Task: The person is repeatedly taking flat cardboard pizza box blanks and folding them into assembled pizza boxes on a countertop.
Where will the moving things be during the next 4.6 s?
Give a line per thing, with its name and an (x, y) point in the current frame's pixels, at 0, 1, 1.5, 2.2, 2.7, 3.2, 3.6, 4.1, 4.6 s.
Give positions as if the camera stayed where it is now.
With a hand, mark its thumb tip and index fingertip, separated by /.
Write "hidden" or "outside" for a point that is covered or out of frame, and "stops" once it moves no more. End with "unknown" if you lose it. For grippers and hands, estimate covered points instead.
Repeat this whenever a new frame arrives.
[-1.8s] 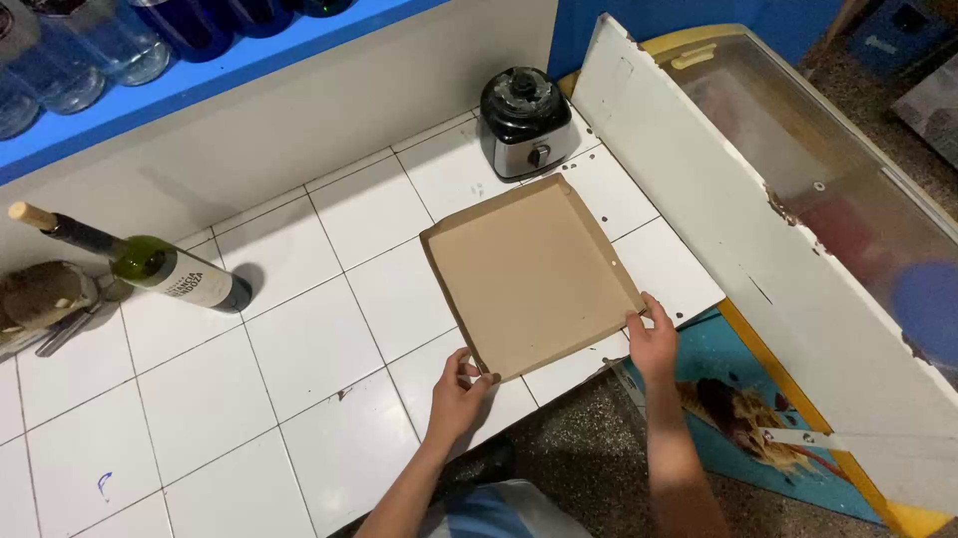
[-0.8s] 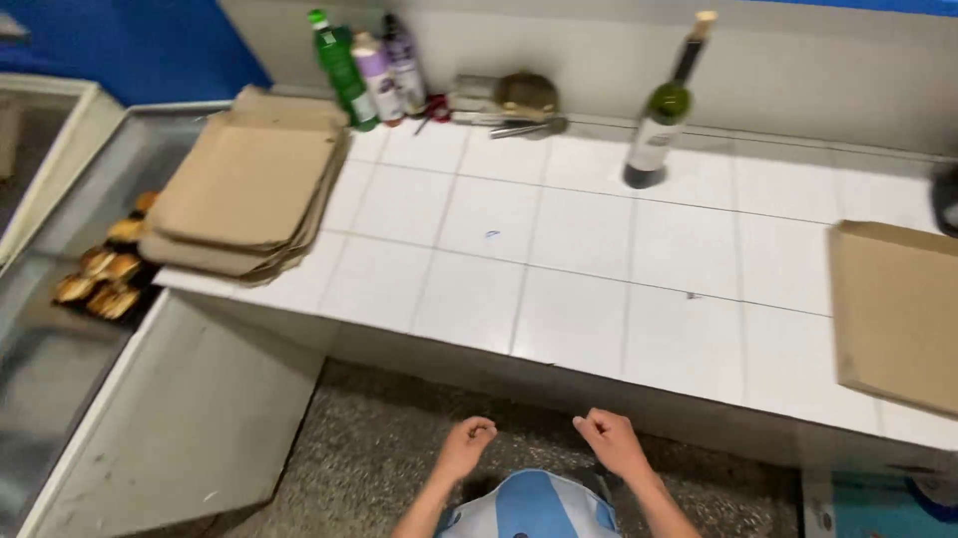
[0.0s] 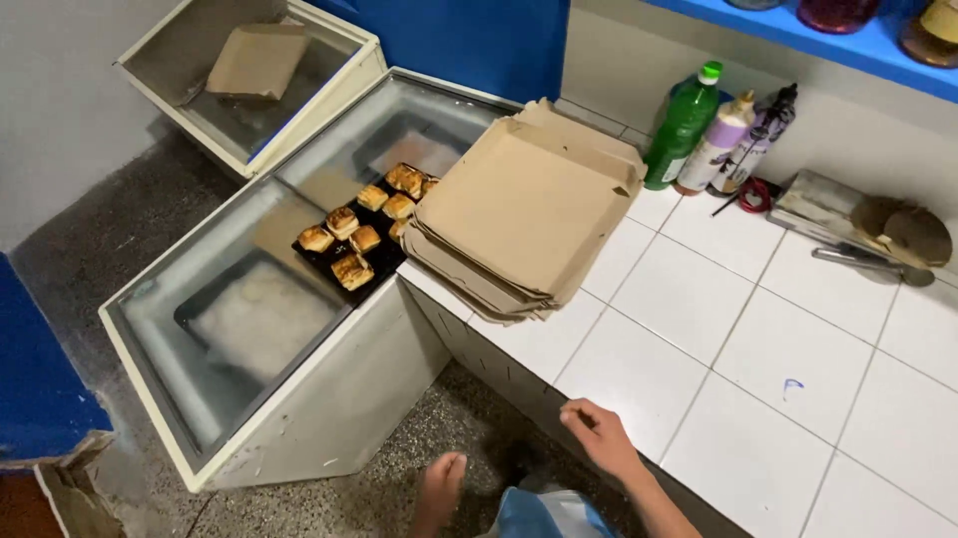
brown cardboard pizza box half: (530, 206) (522, 206) (515, 198) (626, 310) (790, 473) (829, 443) (825, 413) (815, 409) (814, 417)
left hand: (463, 452)/(455, 473) (439, 205)/(435, 200) (426, 185)/(432, 183) (515, 270)/(523, 264) (666, 401)/(670, 375) outside (802, 532)/(785, 531) (826, 530)/outside outside
right hand: (564, 414)/(560, 415) (570, 266)/(587, 262) (570, 260)/(581, 255) (679, 425)/(709, 415) outside outside outside outside outside

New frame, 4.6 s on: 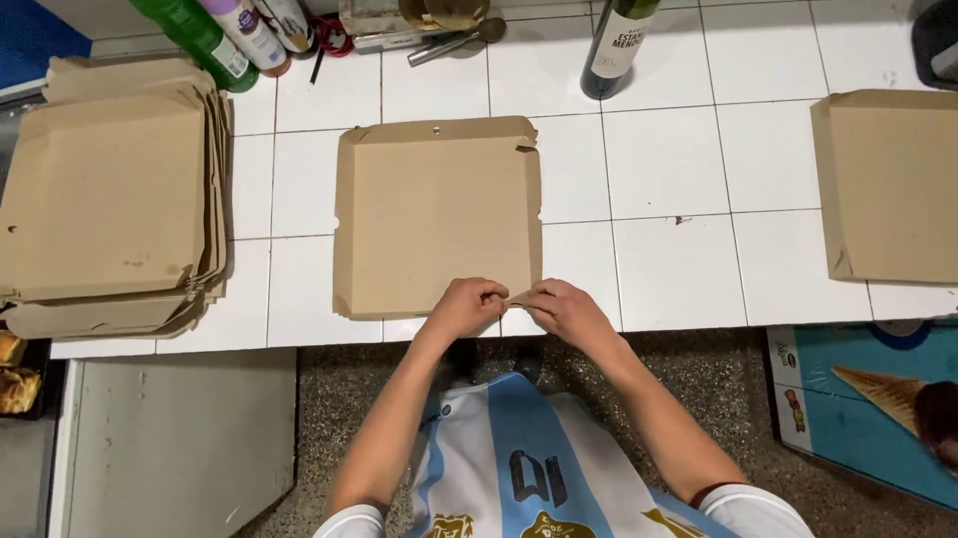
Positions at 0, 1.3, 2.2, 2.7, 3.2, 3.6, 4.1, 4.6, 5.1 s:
brown cardboard pizza box half: (437, 218) (453, 215) (454, 212) (452, 209) (450, 204) (453, 200) (425, 202) (421, 202) (435, 200)
left hand: (502, 307)/(507, 299) (461, 317)/(463, 307) (415, 319)/(416, 318) (426, 310)/(422, 315) (412, 321)/(424, 308) (412, 304)/(416, 298) (414, 306)/(419, 303) (440, 307)/(442, 305) (474, 300)/(479, 293)
right hand: (529, 311)/(523, 303) (486, 322)/(476, 297) (433, 339)/(438, 339) (433, 335)/(439, 337) (430, 325)/(434, 321) (430, 325)/(435, 322) (425, 325)/(438, 323) (462, 317)/(466, 303) (519, 300)/(518, 286)

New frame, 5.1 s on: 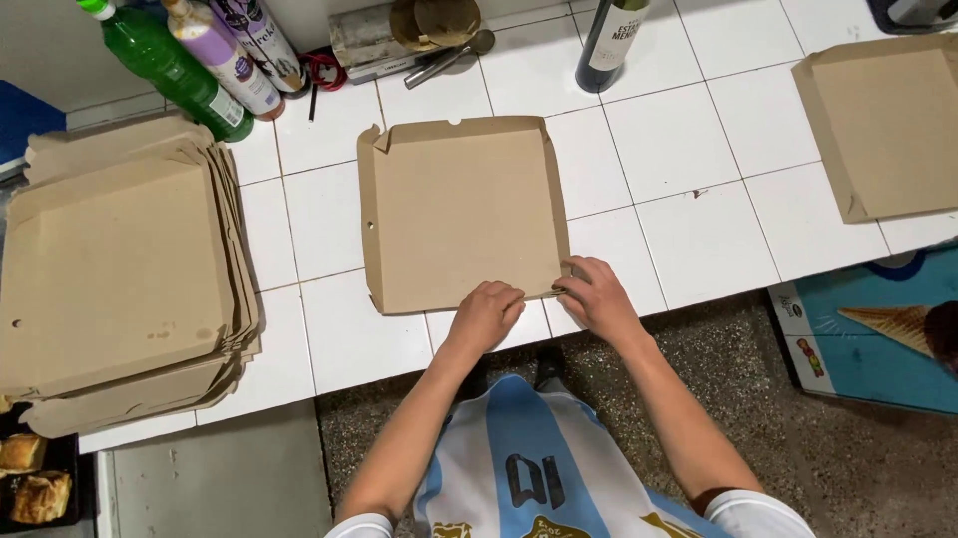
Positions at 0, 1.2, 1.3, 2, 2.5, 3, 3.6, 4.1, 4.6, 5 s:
brown cardboard pizza box half: (463, 214) (510, 197) (511, 196) (510, 194) (509, 192) (511, 193) (511, 190) (491, 209) (513, 208) (501, 200)
left hand: (521, 305)/(522, 297) (508, 307)/(506, 305) (512, 305)/(510, 303) (520, 299)/(520, 296) (522, 298)/(522, 296) (525, 296)/(527, 292) (487, 289)/(493, 277) (537, 300)/(541, 291) (474, 314)/(478, 309) (498, 313)/(499, 314)
right hand: (562, 298)/(558, 284) (538, 335)/(538, 320) (532, 329)/(532, 320) (553, 316)/(545, 310) (554, 311)/(546, 300) (542, 317)/(536, 311) (547, 310)/(546, 298) (546, 305)/(538, 289) (572, 285)/(565, 270) (503, 337)/(503, 331)

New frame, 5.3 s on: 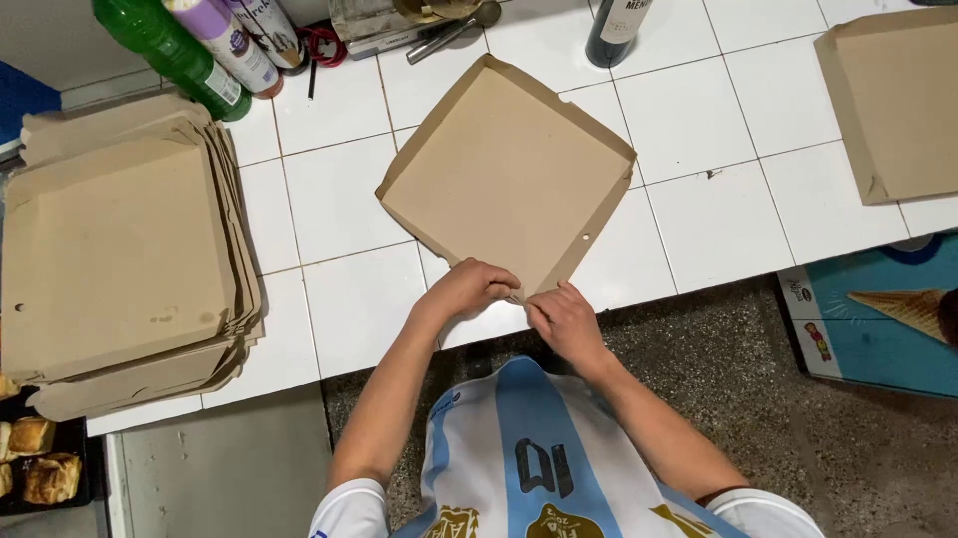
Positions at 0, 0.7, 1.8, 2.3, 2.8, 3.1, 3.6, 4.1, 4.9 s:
brown cardboard pizza box half: (506, 179) (504, 178) (498, 176) (508, 177) (516, 198) (534, 214) (700, 184) outside outside
left hand: (510, 291)/(519, 288) (515, 284)/(523, 281) (476, 282)/(489, 270) (513, 288)/(515, 283) (426, 259)/(402, 241) (456, 260)/(438, 252) (593, 245)/(580, 221) (807, 168)/(818, 135) (918, 71)/(883, 37)
right hand: (528, 307)/(526, 300) (526, 308)/(526, 303) (530, 305)/(529, 289) (537, 299)/(530, 288) (591, 282)/(623, 252) (626, 277)/(634, 277) (821, 302)/(813, 282) outside outside

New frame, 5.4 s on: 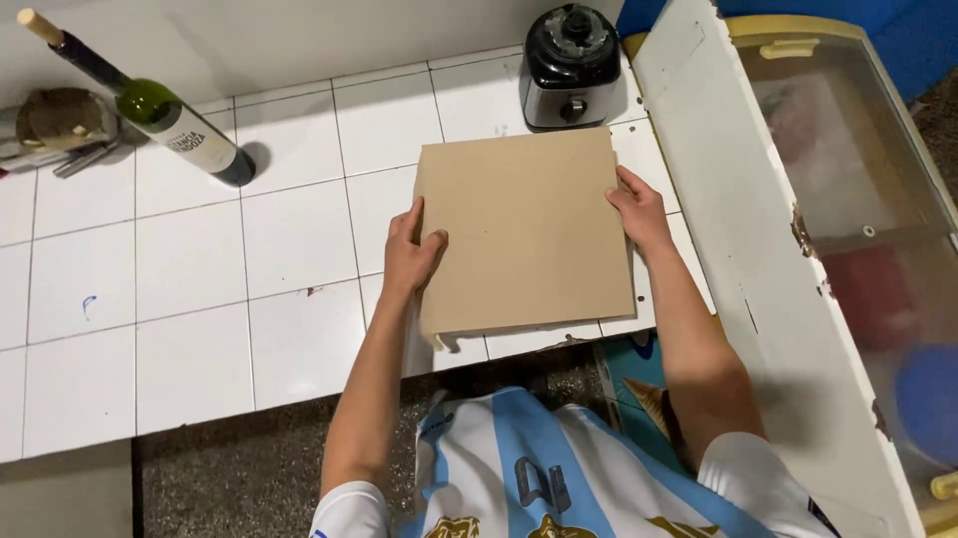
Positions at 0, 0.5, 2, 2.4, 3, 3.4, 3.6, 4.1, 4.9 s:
left hand: (443, 236)/(420, 202) (442, 229)/(424, 209) (440, 153)/(431, 170) (416, 190)/(413, 189) (448, 354)/(445, 314) (433, 346)/(444, 318) (432, 346)/(443, 319) (435, 344)/(437, 321) (442, 348)/(432, 320)
right hand: (603, 193)/(617, 168) (596, 192)/(605, 171) (586, 155)/(590, 149) (616, 177)/(617, 169) (508, 357)/(496, 324) (484, 337)/(467, 321) stops

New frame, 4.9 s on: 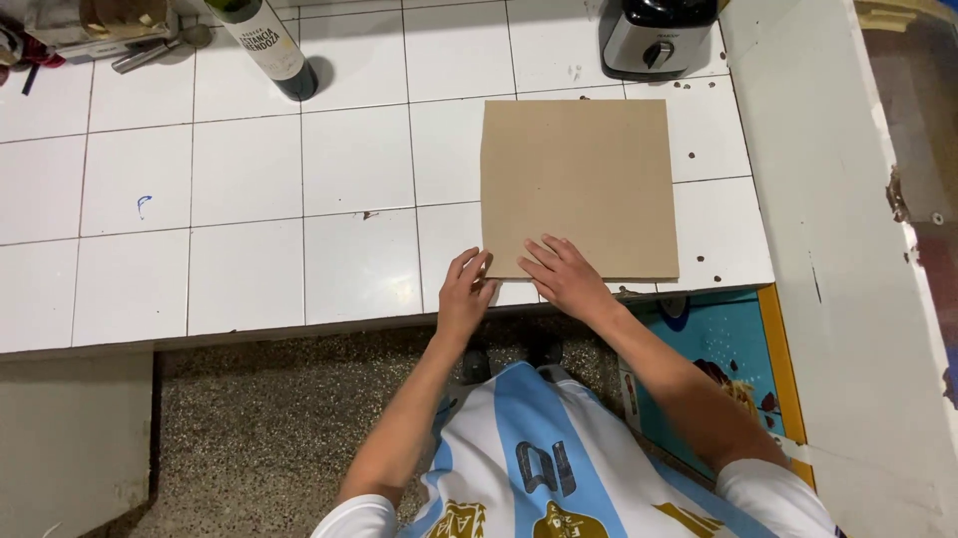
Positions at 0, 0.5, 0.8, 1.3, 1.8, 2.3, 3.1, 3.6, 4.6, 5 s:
brown cardboard pizza box half: hidden hidden hidden outside outside outside outside outside (33, 254) (164, 257)
left hand: (492, 282)/(486, 252) (492, 296)/(468, 270) (485, 310)/(466, 291) (354, 438)/(348, 463) outside (108, 498)/(130, 494) outside outside outside outside
right hand: (533, 281)/(517, 261) (533, 284)/(527, 265) (529, 307)/(534, 304) (439, 409)/(454, 404) (355, 396)/(357, 406) (85, 415)/(95, 418) outside outside (45, 339)/(70, 305) (194, 354)/(202, 318)

